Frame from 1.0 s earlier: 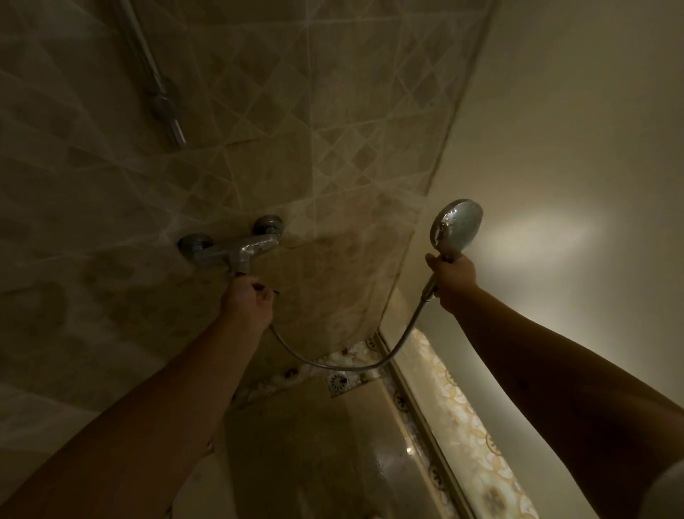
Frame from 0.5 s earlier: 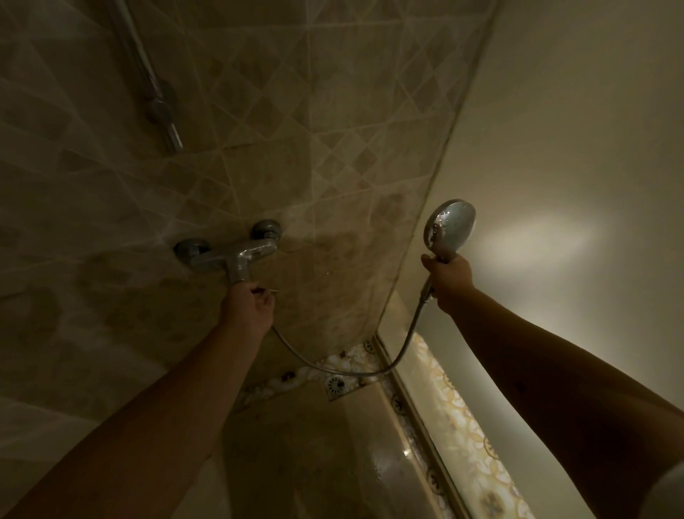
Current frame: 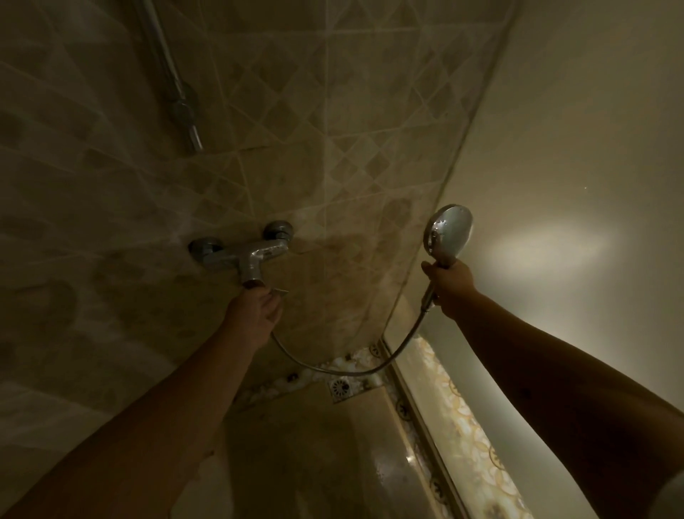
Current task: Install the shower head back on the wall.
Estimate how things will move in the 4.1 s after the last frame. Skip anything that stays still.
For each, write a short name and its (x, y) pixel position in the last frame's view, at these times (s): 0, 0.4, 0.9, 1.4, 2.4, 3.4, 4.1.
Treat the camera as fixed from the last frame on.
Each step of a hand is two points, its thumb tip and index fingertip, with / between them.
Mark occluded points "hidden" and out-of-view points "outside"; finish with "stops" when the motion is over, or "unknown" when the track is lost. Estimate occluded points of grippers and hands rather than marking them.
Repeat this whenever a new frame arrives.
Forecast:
chrome handheld shower head with hose: (446, 239) (414, 225) (341, 170) (272, 35) hidden hidden hidden
left hand: (265, 291)/(272, 289) (277, 294)/(282, 290) (317, 260)/(311, 240) (282, 149)/(274, 121) unknown
right hand: (423, 264)/(428, 254) (397, 256)/(400, 247) (345, 214)/(346, 207) (287, 117)/(271, 90) unknown

